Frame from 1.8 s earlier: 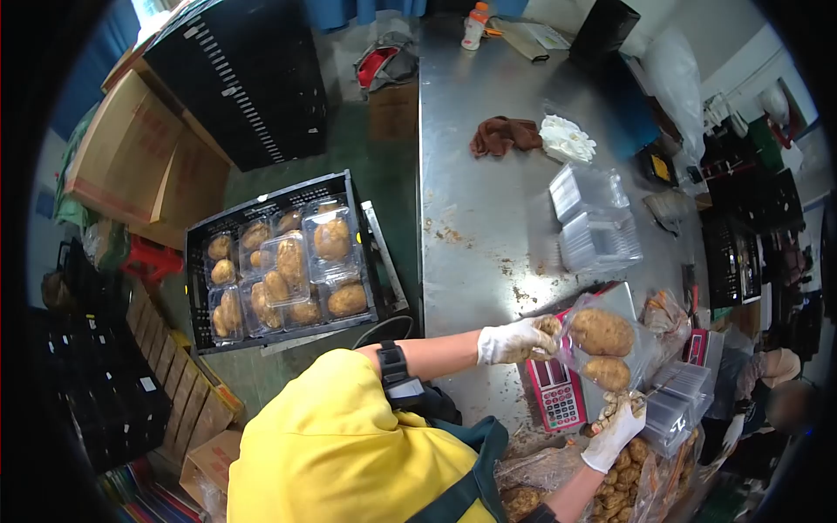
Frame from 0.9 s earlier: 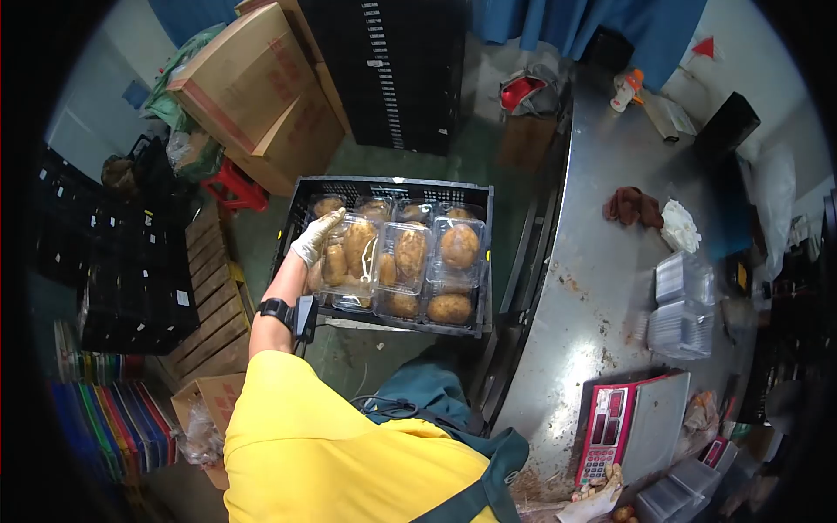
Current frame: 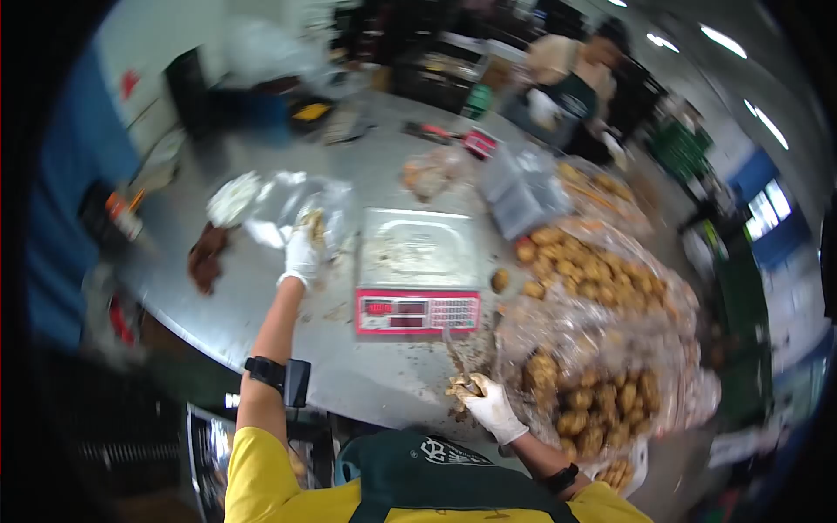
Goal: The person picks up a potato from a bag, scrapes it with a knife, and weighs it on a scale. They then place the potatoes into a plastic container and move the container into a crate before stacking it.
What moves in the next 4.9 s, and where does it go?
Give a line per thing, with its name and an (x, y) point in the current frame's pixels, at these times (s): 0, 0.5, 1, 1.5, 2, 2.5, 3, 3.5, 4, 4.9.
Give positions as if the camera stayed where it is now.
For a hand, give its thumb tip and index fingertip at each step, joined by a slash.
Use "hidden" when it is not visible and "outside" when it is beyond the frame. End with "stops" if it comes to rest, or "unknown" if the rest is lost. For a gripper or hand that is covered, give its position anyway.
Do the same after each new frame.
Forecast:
knife with curved blade: (456, 362) (518, 393) (563, 414) (596, 427) (618, 424) (644, 419) (609, 386) (616, 391) (609, 397) (600, 390)
clear plastic clamshell container: (303, 209) (325, 211) (413, 226) (492, 282) stops
large oval potato: hidden hidden (618, 430) (622, 438) (624, 431) (621, 419) (588, 379) (579, 381) (573, 359) (573, 378)
left hand: (319, 226)/(320, 216) (314, 214)/(311, 215) (379, 272)/(379, 269) (486, 329)/(506, 314) (546, 376)/(568, 365) (585, 407)/(602, 363) (591, 374)/(590, 360) (572, 373)/(570, 358) (575, 347)/(567, 338) (561, 346)/(566, 347)
right hand: (457, 391)/(457, 383) (554, 424)/(553, 422) (607, 438)/(608, 437) (585, 442)/(611, 441) (617, 442)/(628, 436) (639, 428)/(623, 410) (604, 393)/(583, 388) (598, 395)/(606, 385) (595, 388)/(602, 384) (576, 392)/(596, 372)

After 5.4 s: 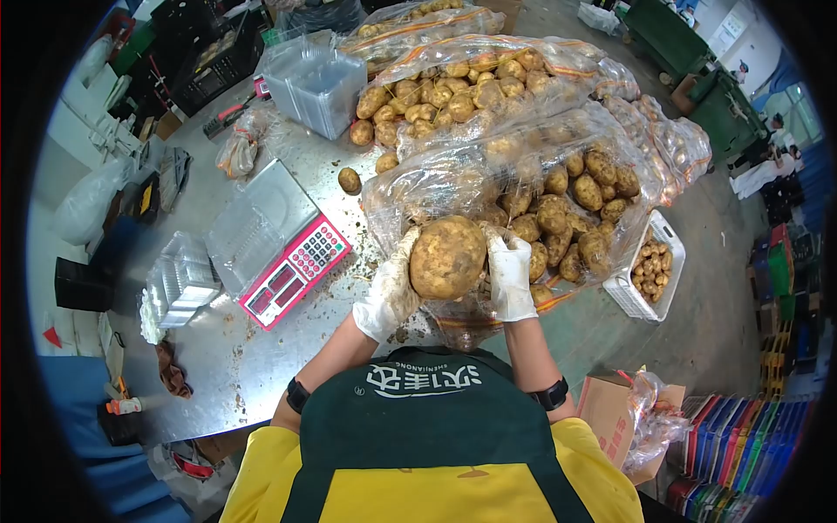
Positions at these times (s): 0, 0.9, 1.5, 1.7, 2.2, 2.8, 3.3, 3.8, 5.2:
knife with curved blade: (501, 229) (485, 238) (460, 243) (430, 253) (479, 261) (436, 253) (434, 255) (428, 253) (436, 245)
large oval potato: (447, 258) (429, 246) (424, 247) (420, 243) (392, 244) (374, 238) (371, 233) (366, 226) (377, 229)
left hand: (410, 231)/(431, 231) (446, 281)/(417, 219) (439, 275)/(409, 221) (436, 273)/(407, 217) (381, 265)/(380, 226) (371, 269)/(352, 211) (372, 269)/(354, 204) (377, 263)/(347, 197) (384, 259)/(353, 205)
right hand: (484, 226)/(477, 232) (470, 248)/(473, 225) (461, 270)/(466, 249) (448, 284)/(449, 270) (472, 267)/(472, 255) (451, 288)/(432, 317) (442, 301)/(432, 320) (433, 288)/(428, 322) (440, 279)/(429, 309)

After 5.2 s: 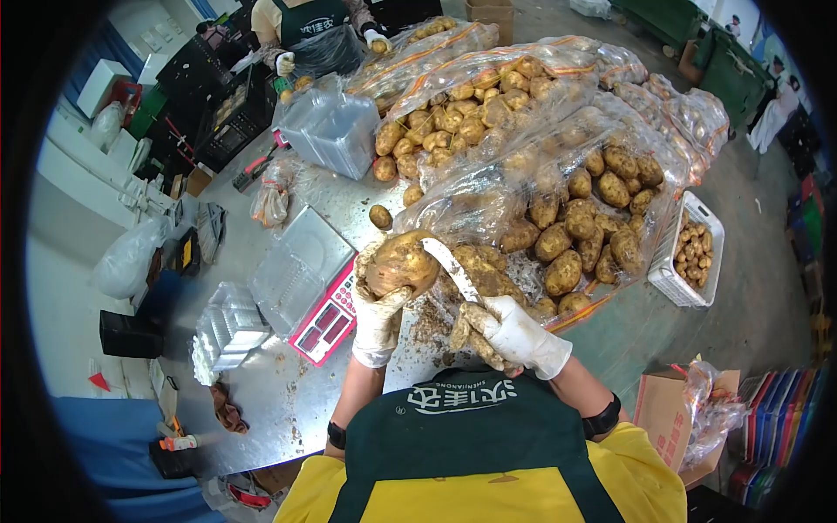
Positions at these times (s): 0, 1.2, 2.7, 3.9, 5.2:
knife with curved blade: (458, 273) (482, 240) (488, 243) (435, 273) (471, 248)
large oval potato: (403, 265) (432, 276) (446, 270) (423, 268) (361, 261)
left hand: (411, 293)/(378, 246) (447, 305)/(407, 254) (457, 309)/(421, 250) (390, 267)/(405, 255) (383, 278)/(333, 249)
right hand: (465, 305)/(459, 334) (465, 263)/(461, 259) (479, 264)/(475, 251) (469, 296)/(468, 251) (495, 271)/(491, 252)

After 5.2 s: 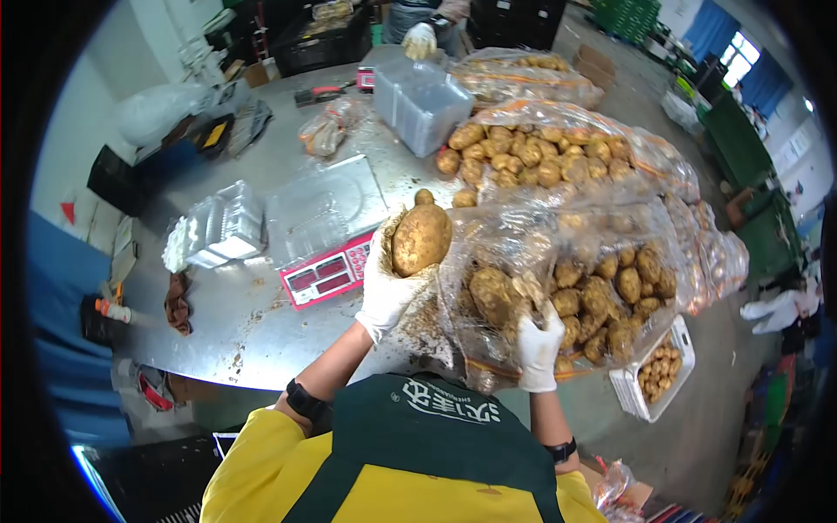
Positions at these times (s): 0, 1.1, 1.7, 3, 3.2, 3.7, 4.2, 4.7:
knife with curved blade: (514, 277) (506, 308) (517, 313) (542, 317) (541, 314) (539, 320) (553, 311) (545, 308)
large oval potato: (421, 239) (297, 228) stops
small yellowish potato: hidden hidden (499, 151) (526, 128) (512, 117) (522, 174) (534, 284) (527, 305)
left hand: (436, 266)/(400, 214) (237, 158)/(246, 152) (426, 151)/(427, 145) (519, 140)/(521, 136) (491, 121)/(506, 128) (518, 190)/(527, 177) (523, 276)/(536, 267) (493, 284)/(505, 274)
right hand: (525, 307)/(529, 289) (509, 322)/(507, 312) (524, 326)/(522, 319) (526, 329)/(527, 318) (527, 326)/(527, 317) (529, 329)/(528, 319) (526, 310)/(543, 292) (520, 313)/(525, 302)

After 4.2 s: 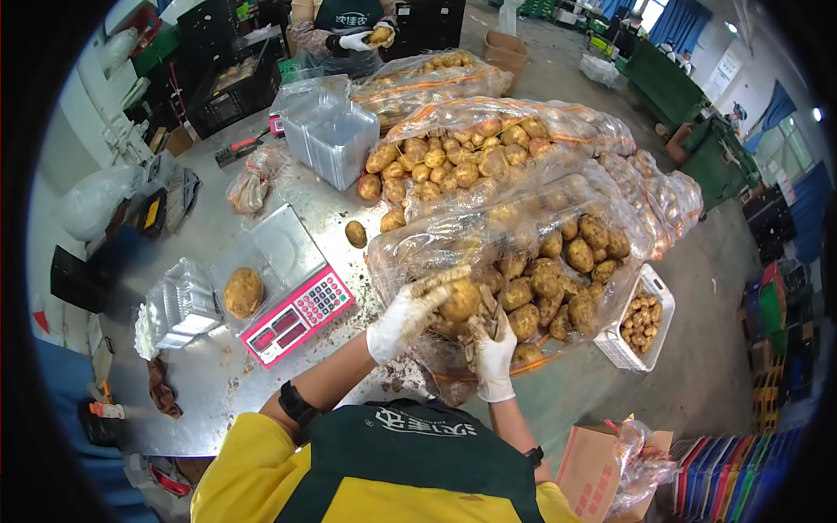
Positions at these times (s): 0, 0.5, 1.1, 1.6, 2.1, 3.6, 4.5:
knife with curved blade: (497, 311) (485, 313) (476, 326) (455, 327) (440, 319) (275, 254) (218, 373)
clear plastic clamshell container: (255, 277) (255, 277) (255, 277) (255, 277) (255, 277) (254, 289) (247, 416)
large oval potato: (243, 293) (243, 293) (243, 293) (243, 293) (243, 293) (242, 297) (241, 431)
small yellowish potato: (458, 299) (459, 319) (416, 320) (403, 328) (262, 280) (261, 280) (238, 416)
left hand: (451, 290)/(464, 276) (427, 304)/(437, 291) (388, 295)/(422, 305) (405, 323)/(413, 312) (264, 293)/(248, 269) (243, 331)/(242, 332) (229, 447)/(235, 423)
right hand: (469, 318)/(483, 295) (460, 325)/(465, 312) (447, 332)/(451, 320) (432, 333)/(434, 322) (425, 325)/(420, 319) (281, 280)/(284, 286) (253, 400)/(253, 392)

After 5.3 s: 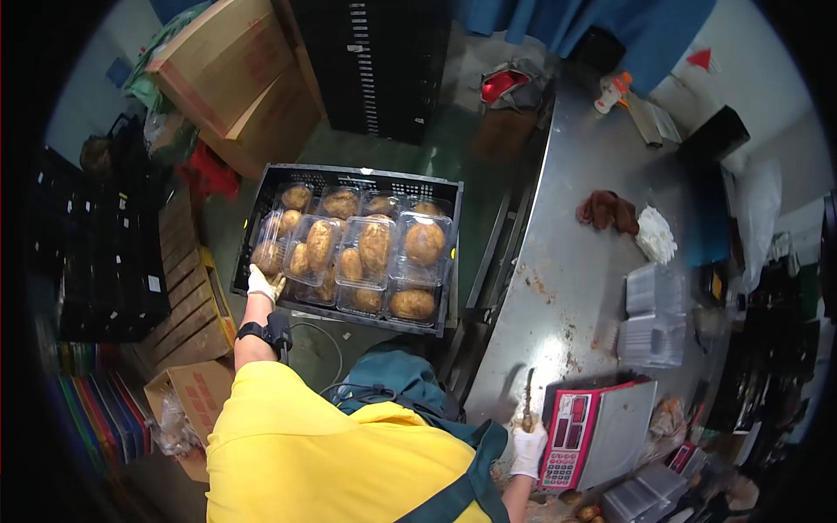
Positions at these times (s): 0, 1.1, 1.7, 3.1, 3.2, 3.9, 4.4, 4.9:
clear plastic box filled with potatoes: (313, 248) (313, 248) (313, 248) hidden (89, 280) hidden hidden hidden
clear plastic clamshell container: (275, 239) (271, 229) (271, 229) hidden (90, 271) (46, 295) hidden hidden
large oval potato: (268, 255) (265, 240) (265, 240) hidden (90, 281) (46, 302) hidden hidden
small yellowish potato: (289, 222) (276, 214) (276, 214) hidden (87, 256) hidden hidden hidden
black plastic crate of boxed potatoes: (353, 248) (353, 248) (353, 248) hidden (125, 279) (62, 290) (55, 287) (56, 274)
left hand: (253, 261)/(261, 262) (207, 299)/(211, 305) (232, 232)/(242, 234) unknown
right hand: (520, 423)/(528, 415) (490, 399)/(511, 380) (445, 281)/(470, 266) unknown

